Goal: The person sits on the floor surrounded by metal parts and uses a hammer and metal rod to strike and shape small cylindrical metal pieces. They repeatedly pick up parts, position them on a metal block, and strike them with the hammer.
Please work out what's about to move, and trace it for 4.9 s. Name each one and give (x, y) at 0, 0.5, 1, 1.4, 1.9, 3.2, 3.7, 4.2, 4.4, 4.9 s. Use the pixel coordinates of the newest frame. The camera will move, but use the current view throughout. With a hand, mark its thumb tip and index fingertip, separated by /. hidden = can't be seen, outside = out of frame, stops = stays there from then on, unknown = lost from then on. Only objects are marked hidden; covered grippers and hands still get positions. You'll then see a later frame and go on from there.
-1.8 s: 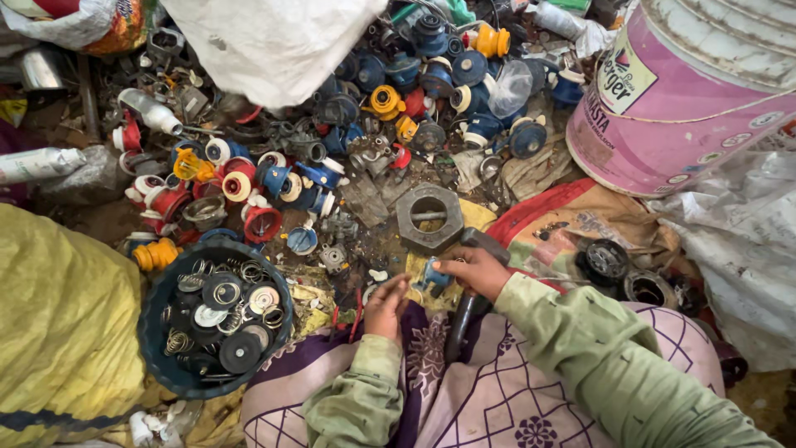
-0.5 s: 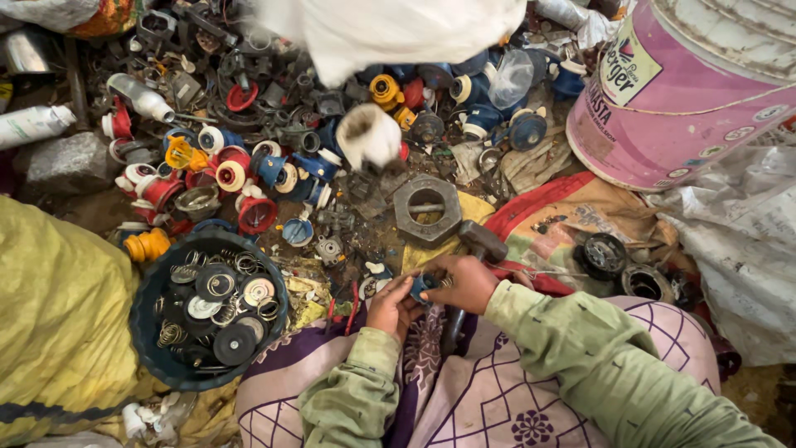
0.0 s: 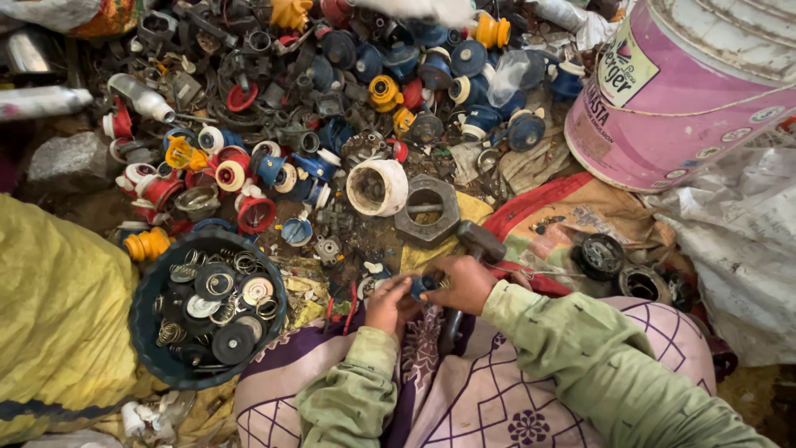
blue plastic valve body: (422, 286) (432, 277) (437, 276) (439, 275) (425, 262) (217, 283) (162, 282) (147, 307) (147, 315) hidden
broken white plastic housing with metal core: (377, 188) (373, 187) (328, 224) (238, 113) (220, 115) stops
metal coil spring: (442, 281) hidden hidden hidden hidden (468, 260) (475, 264) (468, 270) (462, 265) (456, 258)
left hand: (403, 282)/(409, 273) (397, 186)/(333, 166) (286, 240)/(307, 215) (218, 174)/(272, 160) (392, 283)/(378, 257) (241, 303)/(280, 268) (176, 279)/(146, 271) (157, 299)/(138, 299) (158, 300)/(124, 313) (207, 310)/(176, 295)
right hand: (426, 296)/(426, 270) (431, 289)/(436, 265) (438, 288)/(442, 263) (440, 287)/(445, 263) (439, 253)/(438, 260) (484, 218)/(450, 245) (485, 222)/(456, 250) (475, 230)/(450, 257) (477, 225)/(446, 251) (473, 217)/(442, 244)

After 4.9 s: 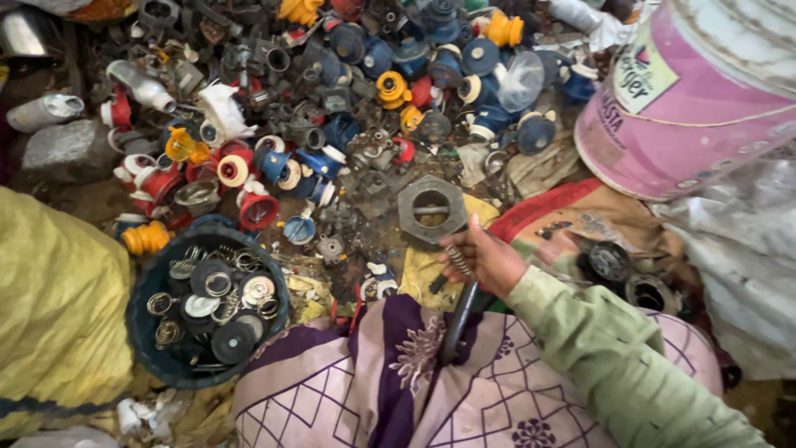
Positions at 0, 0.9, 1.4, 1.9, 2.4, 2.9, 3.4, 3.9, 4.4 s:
metal coil spring: (458, 259) (235, 260) hidden hidden hidden hidden hidden hidden hidden
white plastic ring pieces: hidden hidden (374, 274) (410, 280) (460, 289) (472, 283) (462, 280) stops
left hand: (206, 307)/(175, 292) (277, 280)/(261, 265) (378, 278)/(374, 279) (374, 273)/(370, 273) (411, 274)/(398, 248) (330, 271)/(328, 270) (327, 270)/(317, 271) (399, 271)/(394, 263) (379, 266)/(374, 260)
right hand: (477, 219)/(444, 244) (461, 226)/(442, 240) (449, 244)/(441, 255) (435, 261)/(442, 268) (453, 243)/(434, 277) (456, 251)/(449, 274) (444, 250)/(438, 270) stops

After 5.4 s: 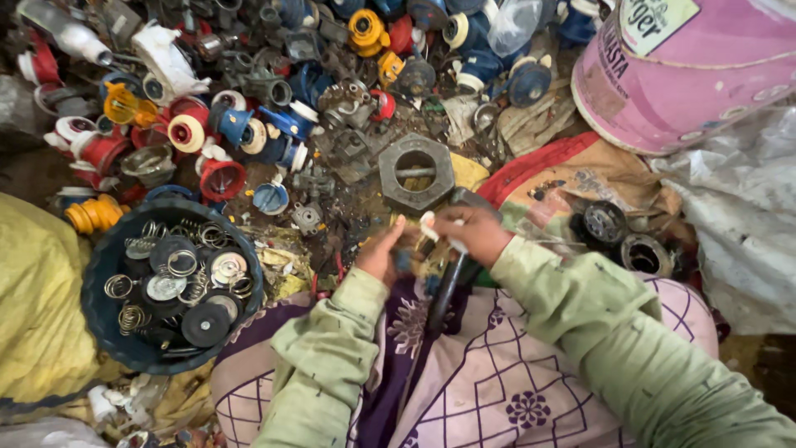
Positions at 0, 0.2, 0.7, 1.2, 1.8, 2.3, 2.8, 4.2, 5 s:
white plastic ring pieces: (443, 234) (457, 220) (461, 211) (469, 199) (469, 194) (477, 197) (476, 201) (469, 208) (679, 192)
small blue plastic cap with scraps: (402, 260) (400, 260) (396, 261) (393, 261) hidden hidden hidden hidden (344, 272)
left hand: (399, 220)/(414, 232) (413, 275)/(406, 270) (422, 269)/(422, 269) (407, 245)/(410, 244) (435, 263)/(444, 259) (402, 246)/(402, 242) (372, 220)/(364, 216) (381, 204)/(377, 201) (340, 248)/(346, 253)
right hand: (432, 223)/(431, 230) (445, 203)/(448, 219) (449, 193)/(451, 207) (462, 180)/(459, 193) (462, 173)/(461, 187) (470, 176)/(467, 192) (469, 181)/(465, 194) (460, 188)/(458, 200) (712, 174)/(687, 164)

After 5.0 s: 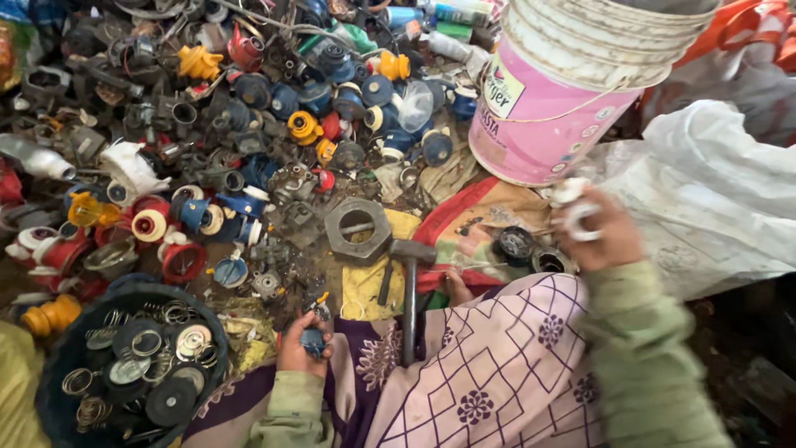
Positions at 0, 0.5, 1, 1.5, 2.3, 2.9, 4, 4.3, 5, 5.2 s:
white plastic ring pieces: (576, 212) (515, 235) (452, 259) (386, 284) (450, 227) (457, 245) hidden hidden hidden hidden
small blue plastic cap with scraps: (312, 340) (313, 335) (331, 324) (334, 326) (336, 328) (335, 328) (329, 329) (334, 324) (313, 331) (318, 323)
white woven sack: (696, 205) (696, 205) (696, 205) (696, 205) (696, 205) (696, 205) (655, 202) (644, 213) (690, 216) (623, 193)
left hand: (305, 317)/(311, 321) (310, 308)/(314, 314) (316, 297)/(336, 303) (321, 300)/(336, 302) (321, 302)/(339, 304) (323, 302)/(338, 304) (322, 302)/(327, 302) (327, 300)/(333, 299) (300, 303)/(315, 306) (270, 304)/(316, 288)
right hand: (593, 194)/(575, 189) outside/(781, 100) (687, 164)/(664, 176) (410, 229)/(366, 260) (453, 240)/(442, 206) (461, 223)/(450, 226) (651, 218)/(666, 221) (609, 268)/(627, 268) (596, 297)/(635, 305) (587, 235)/(612, 214)

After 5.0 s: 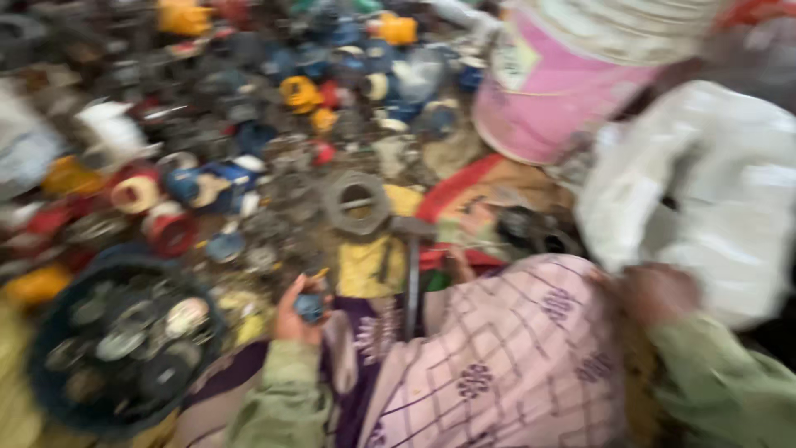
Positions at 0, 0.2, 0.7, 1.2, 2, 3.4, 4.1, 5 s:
small blue plastic cap with scraps: (308, 306) (314, 299) outside hidden hidden hidden hidden hidden
white woven sack: (696, 199) (647, 206) stops
pink paint bucket: (585, 68) (585, 68) (585, 68) (585, 68) (585, 68) (585, 68) (539, 18) (534, 85)
left hand: (295, 278)/(310, 282) (265, 279)/(312, 263) outside outside (307, 266)/(318, 266) (315, 269)/(320, 269) (332, 270)/(336, 272) (330, 264)/(334, 265)
right hand: (593, 278)/(631, 287) (592, 216)/(619, 196) (406, 266)/(402, 252) (406, 260)/(408, 247) (435, 229)/(459, 193) (469, 169)/(470, 119) (514, 93)/(521, 80) (483, 183)/(537, 132)

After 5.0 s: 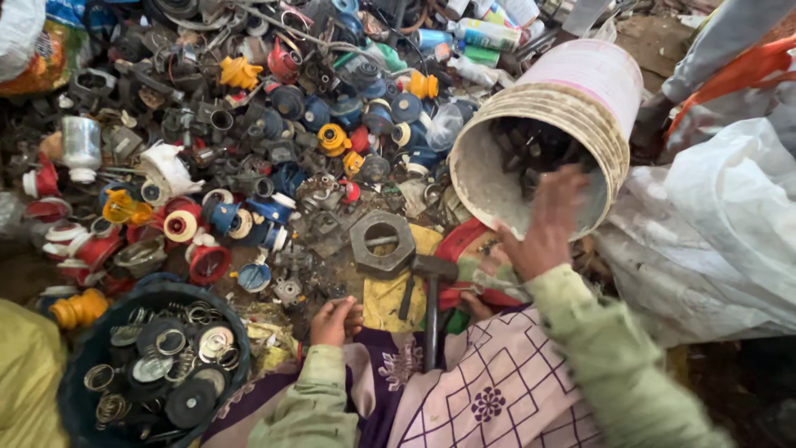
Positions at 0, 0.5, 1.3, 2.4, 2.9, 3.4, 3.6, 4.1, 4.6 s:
small cylindrical metal part: hidden hidden (431, 210) (392, 290) (387, 293) (423, 232) (414, 235) (413, 266) (386, 286)
left hand: (349, 299)/(352, 300) (352, 307)/(355, 309) (357, 316)/(364, 319) (375, 302)/(370, 286) (388, 316)/(371, 279) (343, 298)/(344, 287) (343, 304)/(349, 296) (348, 303)/(352, 297) (371, 302)/(372, 290)
right hand: (502, 225)/(554, 179) (468, 239)/(478, 208) (434, 216)/(433, 194) (416, 288)/(406, 268) (401, 314)/(394, 270) (413, 249)/(427, 215) (411, 255)/(426, 224) (397, 275)/(416, 256) (396, 266)/(402, 311)

